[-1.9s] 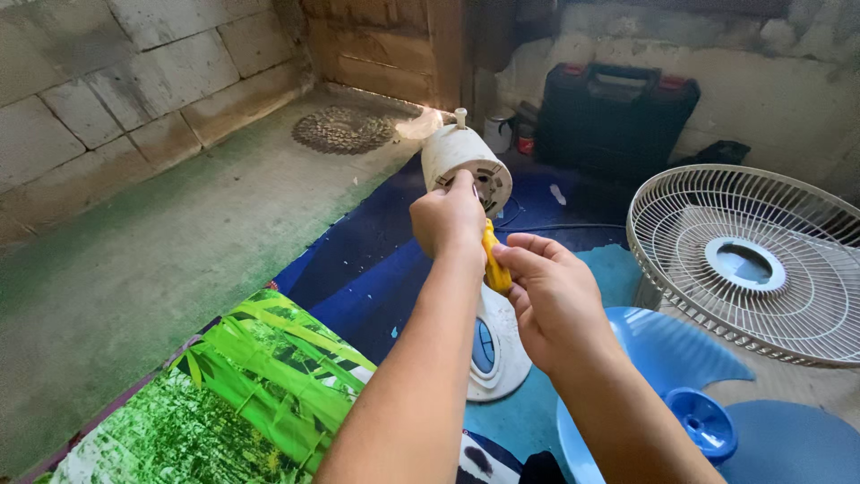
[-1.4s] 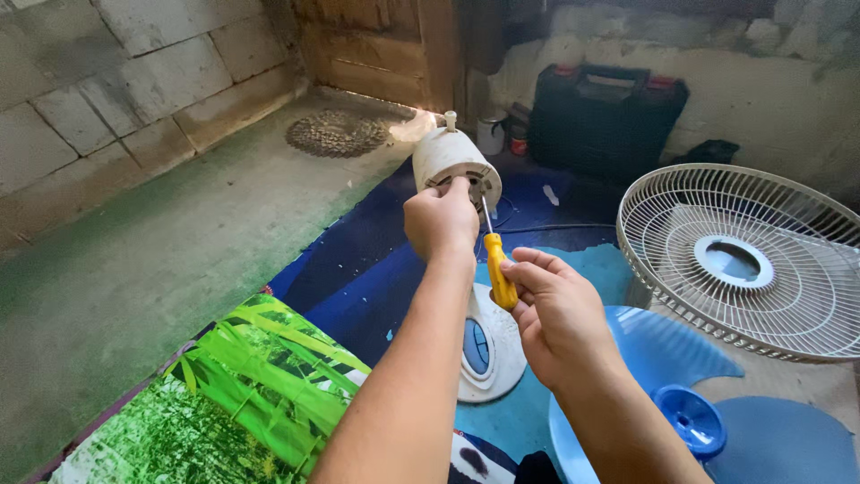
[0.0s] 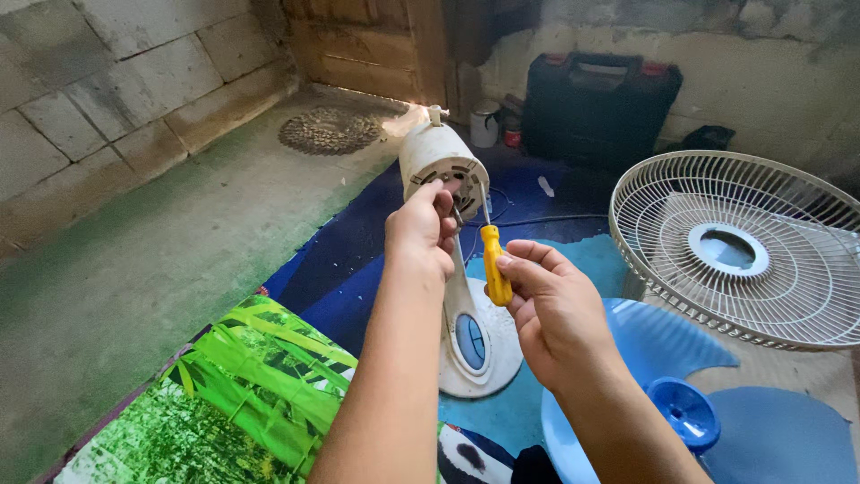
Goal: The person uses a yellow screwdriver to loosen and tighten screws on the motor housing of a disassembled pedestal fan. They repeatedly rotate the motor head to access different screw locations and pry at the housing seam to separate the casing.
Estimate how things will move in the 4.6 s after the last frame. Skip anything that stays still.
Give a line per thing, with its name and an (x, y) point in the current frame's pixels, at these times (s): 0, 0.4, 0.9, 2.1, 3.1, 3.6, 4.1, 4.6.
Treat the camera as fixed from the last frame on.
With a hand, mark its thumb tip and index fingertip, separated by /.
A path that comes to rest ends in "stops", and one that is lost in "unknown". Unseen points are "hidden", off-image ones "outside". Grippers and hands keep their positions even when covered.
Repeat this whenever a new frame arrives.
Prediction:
yellow-handled screwdriver: (493, 247) (492, 251) (493, 251) (770, 406) outside (488, 312) (439, 267) (434, 259)
left hand: (438, 183)/(452, 188) (450, 181)/(438, 193) (438, 175)/(439, 191) (710, 384)/(703, 376) (633, 352)/(622, 331) (470, 263)/(473, 257) (413, 119)/(384, 96) (443, 145)/(424, 126)
right hand: (509, 254)/(512, 243) (510, 259)/(511, 249) (511, 260)/(512, 248) (739, 379)/(722, 376) (859, 389)/(815, 334) (487, 326)/(481, 331) (453, 270)/(429, 274) (448, 263)/(424, 270)

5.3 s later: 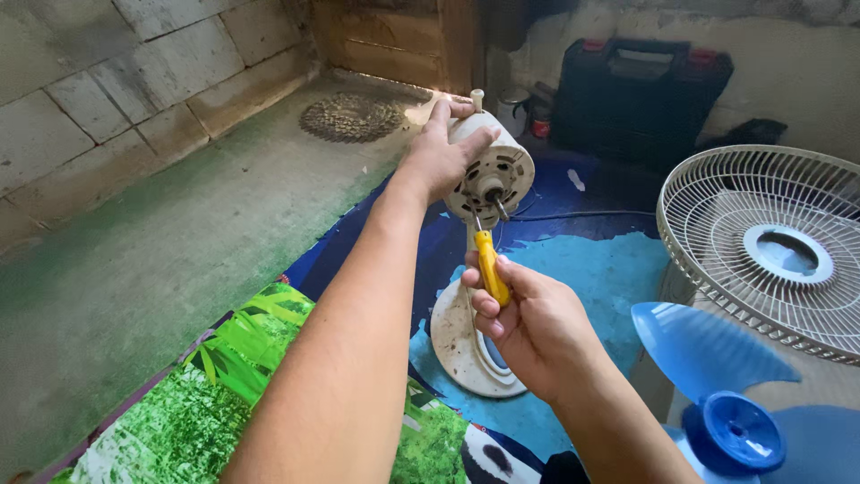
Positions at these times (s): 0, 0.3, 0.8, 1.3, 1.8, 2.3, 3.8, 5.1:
yellow-handled screwdriver: (486, 251) (486, 252) (486, 254) (487, 255) (485, 255) (485, 254) (486, 237) (473, 222)
right hand: (504, 257)/(470, 260) (503, 258)/(471, 260) (502, 259)/(476, 264) (500, 260)/(474, 264) (500, 259)/(472, 262) (503, 260)/(473, 263) (491, 224)/(473, 236) (470, 226)/(461, 237)

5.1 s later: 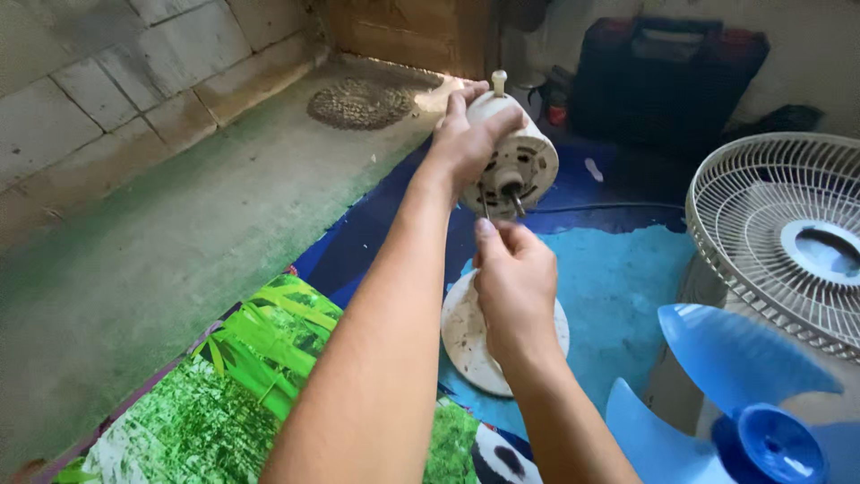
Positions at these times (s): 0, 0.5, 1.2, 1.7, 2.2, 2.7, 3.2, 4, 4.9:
yellow-handled screwdriver: (486, 223) (492, 262) (493, 258) (491, 257) (497, 255) (500, 249) (496, 252) (498, 249) (506, 256)
left hand: (515, 121)/(478, 88) (516, 128)/(475, 90) (495, 241)/(500, 250) (495, 245)/(484, 254) (504, 241)/(500, 246) (505, 241)/(503, 247) (493, 238)/(503, 243) (503, 240)/(501, 247) (501, 244)/(506, 252)
right hand: (483, 228)/(472, 239) (480, 233)/(489, 243) (531, 235)/(514, 242) (507, 287)/(496, 287) (520, 275)/(510, 273) (514, 268)/(506, 269) (530, 268)/(506, 265) (520, 266)/(510, 268) (530, 266)/(511, 269)

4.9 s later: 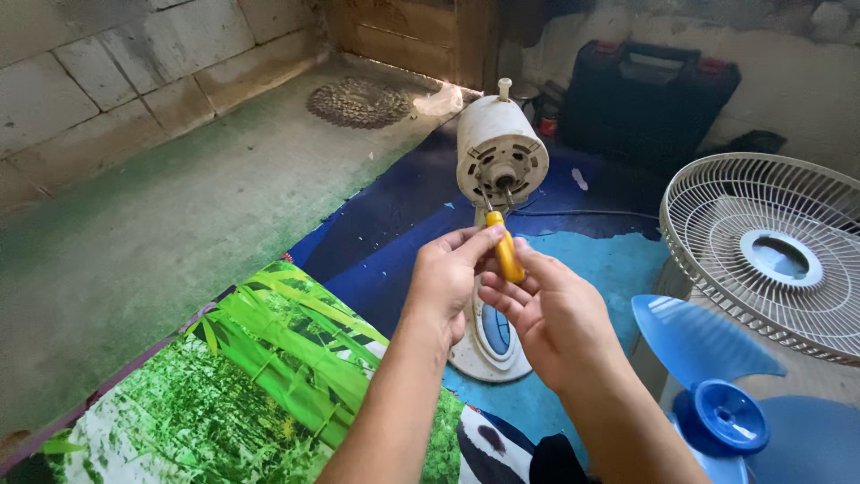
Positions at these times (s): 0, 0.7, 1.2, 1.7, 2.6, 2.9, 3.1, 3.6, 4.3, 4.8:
yellow-handled screwdriver: (500, 237) (494, 240) (496, 242) (499, 241) (499, 243) (495, 246) (500, 254) outside outside outside
left hand: (497, 225)/(500, 234) (498, 226)/(495, 227) (488, 220)/(502, 231) (490, 218)/(495, 218) (494, 204)/(496, 192) (491, 204)/(489, 195) (499, 209)/(498, 201) outside/(625, 453) outside outside
right hand: (522, 245)/(505, 250) (513, 251)/(508, 251) (523, 251)/(501, 250) (519, 249)/(505, 253) (522, 252)/(501, 251) (550, 362)/(529, 359) (564, 447)/(547, 441) outside outside outside

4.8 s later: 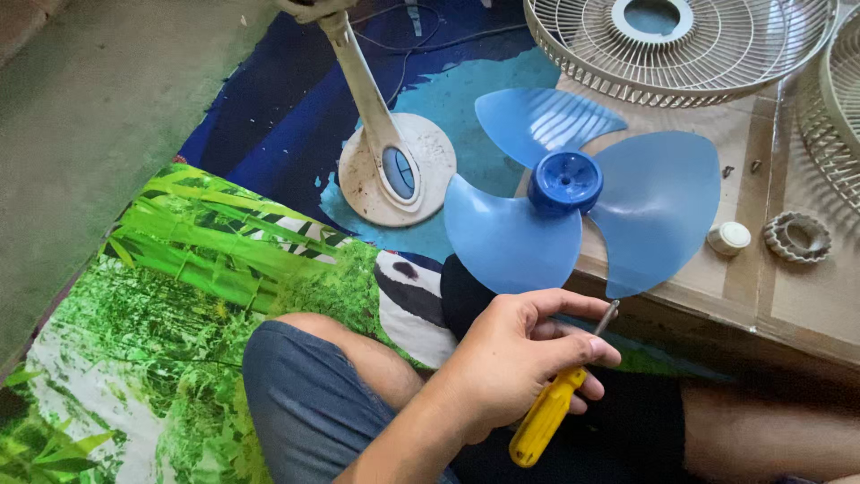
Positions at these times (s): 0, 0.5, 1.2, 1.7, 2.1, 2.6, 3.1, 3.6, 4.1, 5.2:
yellow-handled screwdriver: (564, 390) (562, 379) (430, 148) (319, 63) (308, 51) (309, 48) (308, 48) (320, 53) (306, 40) (307, 45)
white fan motor on stand: (320, 5) (320, 5) (320, 5) (320, 5) outside outside outside outside stops
left hand: (596, 341)/(608, 312) (590, 329)/(600, 302) (316, 51)/(318, 52) outside outside outside outside outside outside outside
right hand: (577, 371)/(606, 368) (503, 375)/(500, 354) (451, 160)/(420, 163) (330, 63)/(309, 71) (315, 50)/(306, 63) (318, 48)/(298, 56) (321, 48)/(297, 59) (335, 32)/(309, 57) (289, 9)/(275, 28) (291, 39)/(288, 56)

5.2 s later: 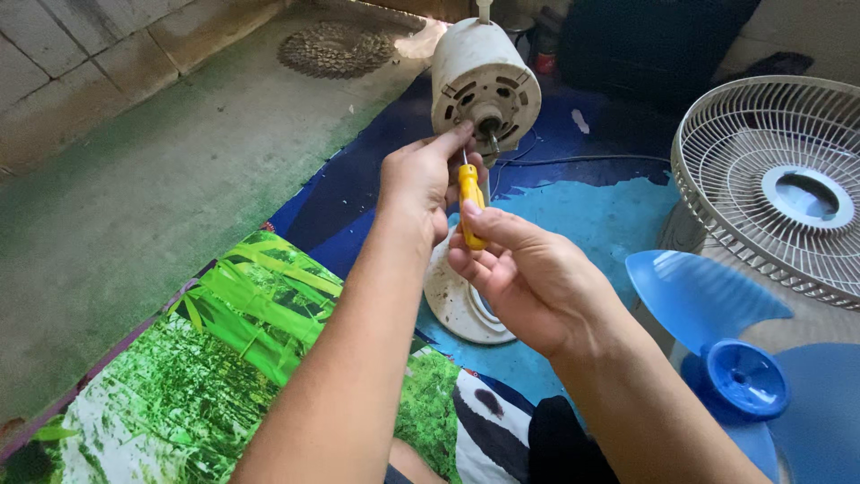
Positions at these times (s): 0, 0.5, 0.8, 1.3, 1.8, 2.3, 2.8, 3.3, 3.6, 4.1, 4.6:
yellow-handled screwdriver: (469, 191) (467, 193) (468, 197) (463, 200) (472, 195) (475, 196) (478, 207) (477, 197) (470, 197) (472, 193) (477, 198)
left hand: (466, 126)/(465, 139) (462, 122)/(464, 136) (458, 119)/(464, 129) (461, 128)/(463, 132) (463, 136)/(463, 144) (466, 112)/(466, 127) (465, 117)/(453, 131) (471, 141)/(451, 153) (467, 139)/(479, 152) (467, 137)/(475, 144) (460, 119)/(457, 140)
right hand: (476, 198)/(457, 205) (473, 208)/(457, 205) (486, 212)/(457, 219) (493, 210)/(458, 228) (495, 192)/(463, 210) (473, 210)/(473, 214) (477, 217)/(476, 218) (491, 202)/(476, 211) (490, 201)/(454, 218) (495, 198)/(465, 207) (479, 209)/(475, 209)

